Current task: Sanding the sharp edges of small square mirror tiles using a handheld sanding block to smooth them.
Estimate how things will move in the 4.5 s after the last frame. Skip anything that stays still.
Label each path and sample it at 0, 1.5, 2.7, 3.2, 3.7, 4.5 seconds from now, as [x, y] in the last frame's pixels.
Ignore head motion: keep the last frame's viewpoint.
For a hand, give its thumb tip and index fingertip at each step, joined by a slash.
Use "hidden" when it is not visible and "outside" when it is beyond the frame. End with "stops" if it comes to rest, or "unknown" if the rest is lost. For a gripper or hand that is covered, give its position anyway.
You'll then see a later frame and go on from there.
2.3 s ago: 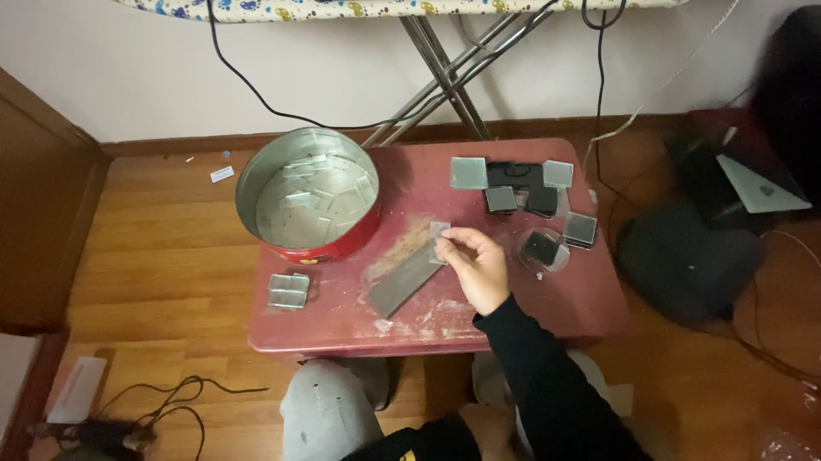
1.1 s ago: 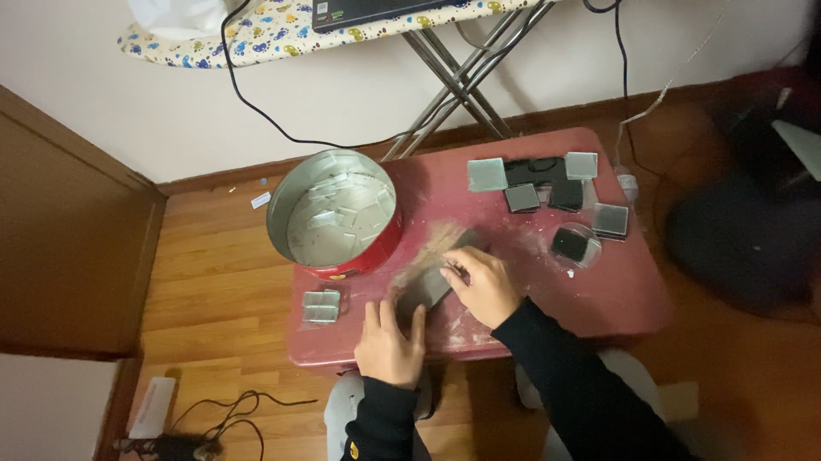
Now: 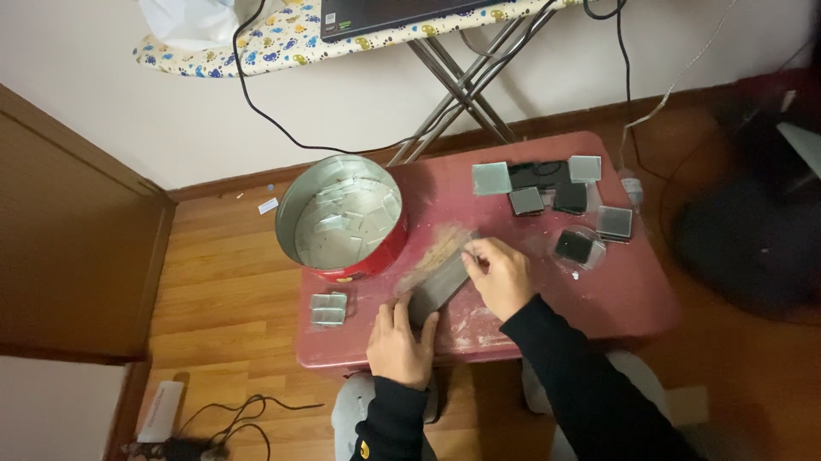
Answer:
small rectangular mirror tile: [472, 251] [461, 262] [458, 264] [470, 254] [477, 249] [478, 248]
right hand: [467, 258]/[468, 249] [457, 263]/[457, 257] [454, 268]/[454, 258] [464, 258]/[464, 249] [468, 254]/[468, 246] [469, 252]/[469, 244]

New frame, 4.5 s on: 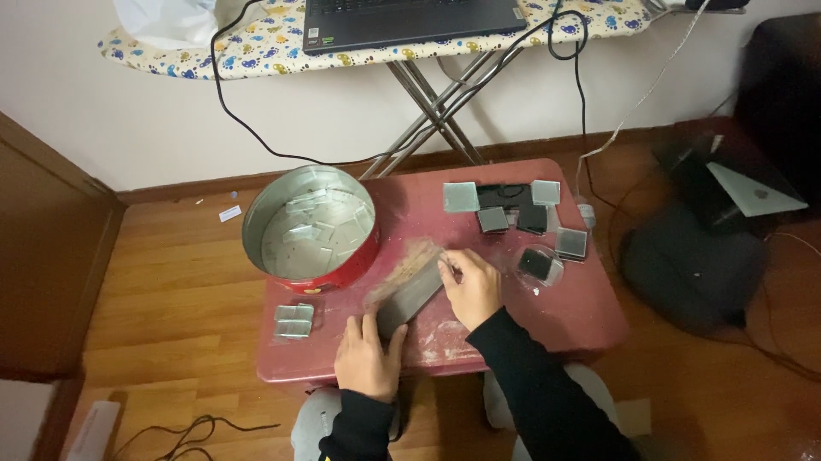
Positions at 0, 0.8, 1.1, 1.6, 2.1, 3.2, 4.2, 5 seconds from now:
small rectangular mirror tile: [449, 264] [445, 269] [431, 275] [417, 290] [416, 295] [408, 295] [419, 287] [390, 315]
left hand: [401, 328]/[375, 306] [400, 329]/[374, 307] [400, 330]/[372, 305] [400, 331]/[373, 306] [400, 331]/[368, 312] [399, 331]/[369, 323] stops
right hand: [440, 268]/[440, 260] [438, 272]/[438, 265] [427, 279]/[427, 272] [417, 291]/[415, 287] [417, 296]/[415, 289] [408, 296]/[406, 291] [415, 291]/[413, 285] [397, 314]/[394, 307]

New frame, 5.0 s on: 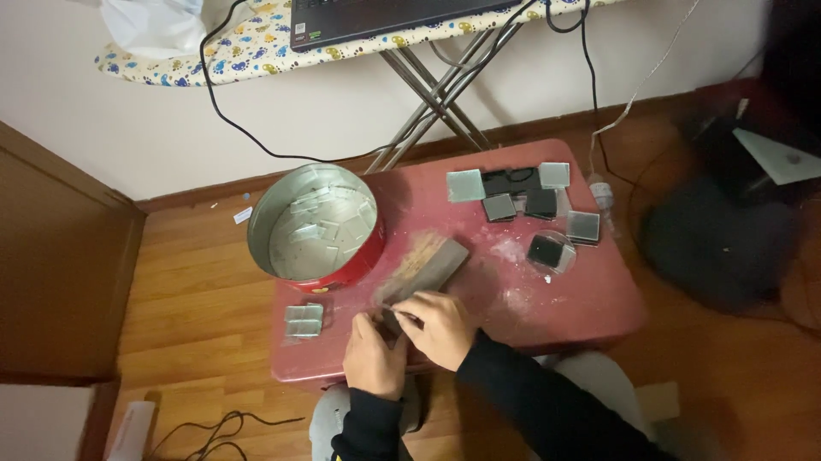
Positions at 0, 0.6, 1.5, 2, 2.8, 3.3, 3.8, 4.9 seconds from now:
small rectangular mirror tile: [396, 312] [435, 277] [419, 292] [424, 291] [429, 283] [428, 285] [421, 293] [425, 280]
right hand: [404, 311]/[400, 305] [432, 283]/[430, 278] [419, 295]/[414, 288] [421, 292]/[421, 288] [430, 288]/[428, 283] [430, 290]/[428, 284] [424, 296]/[422, 291] [429, 286]/[427, 283]

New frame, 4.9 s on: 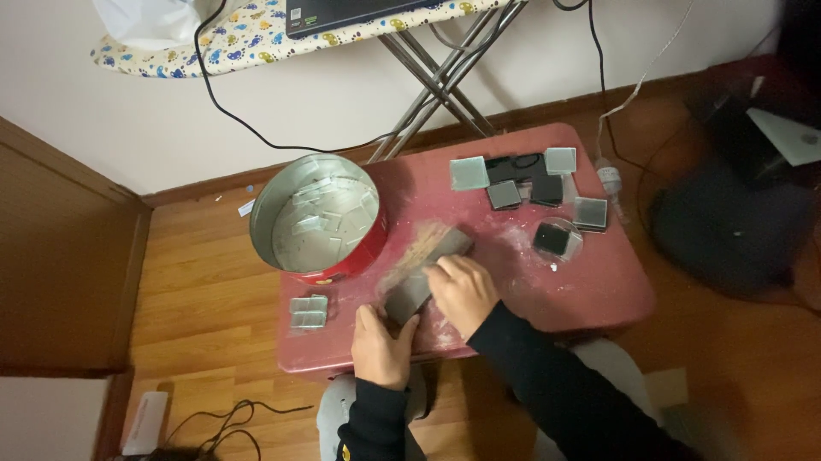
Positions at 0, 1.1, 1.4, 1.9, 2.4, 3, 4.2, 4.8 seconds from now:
small rectangular mirror tile: [430, 268] [424, 281] [446, 255] [447, 254] [435, 263] [434, 267] [431, 279] [432, 279]
right hand: [434, 274]/[432, 270] [425, 285]/[425, 280] [446, 260]/[446, 259] [448, 262]/[444, 255] [441, 265]/[438, 253] [423, 274]/[424, 265] [426, 282]/[424, 275] [426, 281]/[426, 273]

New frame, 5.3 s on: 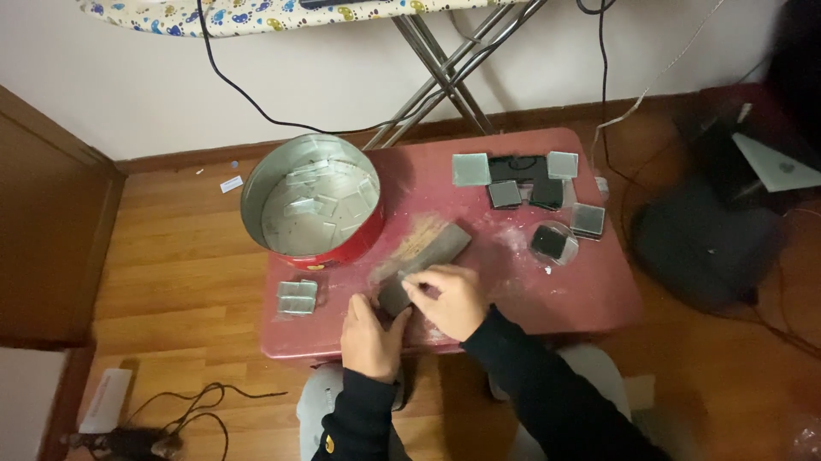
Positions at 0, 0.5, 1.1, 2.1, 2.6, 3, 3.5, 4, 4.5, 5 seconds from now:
small rectangular mirror tile: [413, 280] [425, 271] [414, 283] [435, 264] [431, 267] [450, 249] [449, 252] [445, 245] [455, 243] [463, 234]
right hand: [414, 281]/[414, 276] [426, 273]/[424, 266] [415, 283]/[416, 275] [437, 265]/[434, 262] [436, 269]/[435, 271] [447, 255]/[447, 249] [444, 258]/[445, 255] [442, 251]/[441, 252] [450, 252]/[451, 245] [459, 240]/[461, 232]

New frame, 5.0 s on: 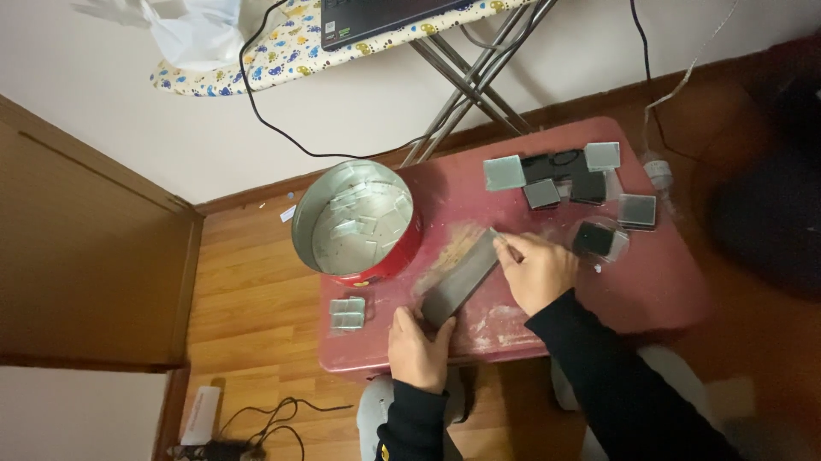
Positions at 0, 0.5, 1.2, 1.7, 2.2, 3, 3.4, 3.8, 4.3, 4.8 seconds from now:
small rectangular mirror tile: [500, 239] [473, 271] [491, 248] [485, 256] [489, 251] [462, 281] [441, 296] [475, 266] [485, 255] [495, 243]
right hand: [497, 246]/[499, 238] [466, 276]/[466, 267] [494, 260]/[487, 246] [488, 266]/[481, 251] [490, 258]/[486, 249] [455, 287]/[454, 280] [440, 300]/[439, 293] [476, 279]/[471, 265] [486, 268]/[476, 254] [491, 248]/[495, 241]

